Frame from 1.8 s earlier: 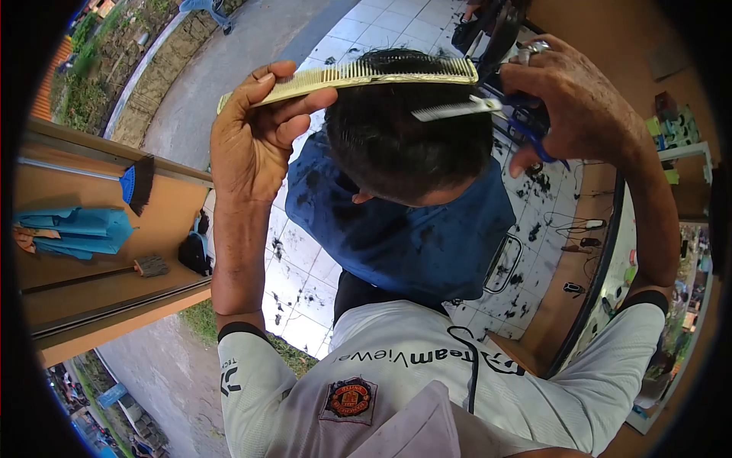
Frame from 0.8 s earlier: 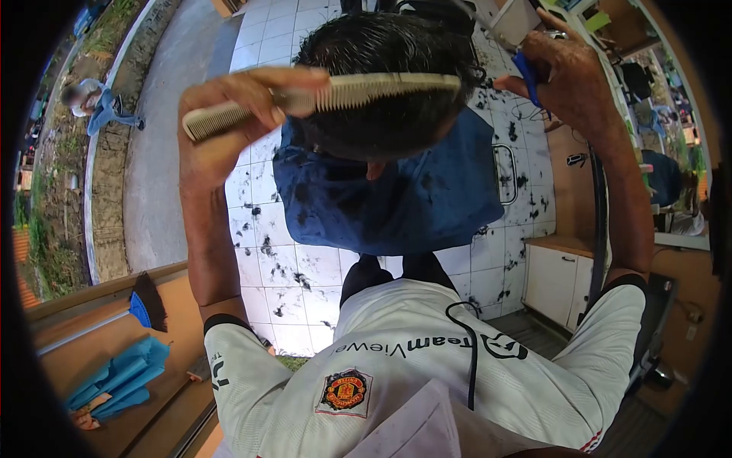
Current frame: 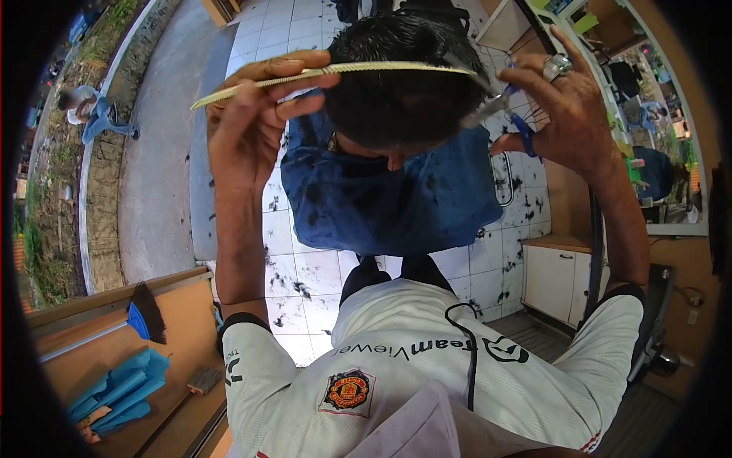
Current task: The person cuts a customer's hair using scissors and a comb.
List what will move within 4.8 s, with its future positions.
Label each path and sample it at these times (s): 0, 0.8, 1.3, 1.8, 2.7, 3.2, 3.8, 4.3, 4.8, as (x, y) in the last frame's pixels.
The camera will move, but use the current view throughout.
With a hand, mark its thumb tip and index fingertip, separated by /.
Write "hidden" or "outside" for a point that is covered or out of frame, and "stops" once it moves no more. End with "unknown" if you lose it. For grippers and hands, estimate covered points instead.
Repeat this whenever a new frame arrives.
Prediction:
cream plastic comb: (337, 69) (460, 110) (465, 100) (438, 75) (420, 74) (395, 12) (337, 50) (375, 165) (354, 93)
blue-handled scissors: (501, 103) (494, 34) (450, 44) (446, 32) outside (556, 99) (547, 195) (548, 213) (500, 256)
left hand: (263, 82)/(295, 57) (453, 135)/(443, 126) (462, 98)/(433, 91) (435, 79)/(407, 81) (424, 99)/(421, 106) outside (291, 71)/(287, 57) (336, 188)/(342, 194) (299, 97)/(295, 91)
right hand: (499, 131)/(519, 86) (499, 59)/(506, 37) (460, 57)/(455, 28) (468, 51)/(442, 10) (464, 15)/outside (545, 97)/(542, 101) (535, 194)/(537, 200) (522, 212)/(531, 217) (482, 236)/(490, 235)

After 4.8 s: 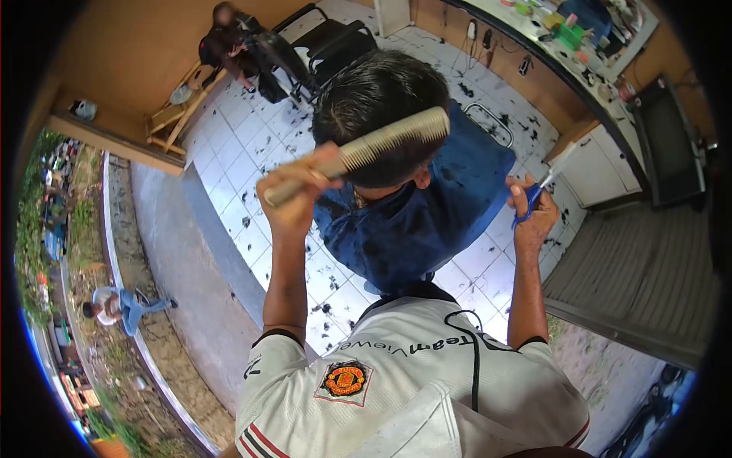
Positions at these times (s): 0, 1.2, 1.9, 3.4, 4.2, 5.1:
cream plastic comb: (357, 153) (318, 114) (327, 111) (246, 90) (555, 247) (579, 114)
blue-handled scissors: (540, 187) (457, 330) (439, 331) (533, 336) (542, 250) (619, 141)
left hand: (318, 184)/(314, 182) (306, 144)/(308, 145) (303, 91)/(306, 92) (179, 101)/(204, 91) (545, 252)/(531, 237) (584, 113)/(582, 119)
right hand: (517, 183)/(521, 178) (445, 309)/(445, 311) (416, 297)/(428, 305) (517, 322)/(534, 318) (537, 256)/(553, 251) (613, 139)/(618, 150)

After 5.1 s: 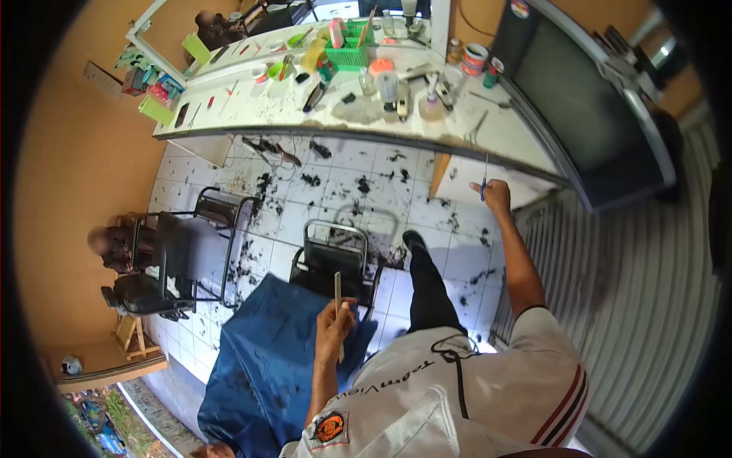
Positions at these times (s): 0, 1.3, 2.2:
cream plastic comb: (339, 315) (338, 297) outside
left hand: (349, 301)/(356, 302) (333, 298)/(333, 300) outside
right hand: (472, 187)/(488, 197) (414, 106)/(420, 97) (297, 220)/(297, 225)

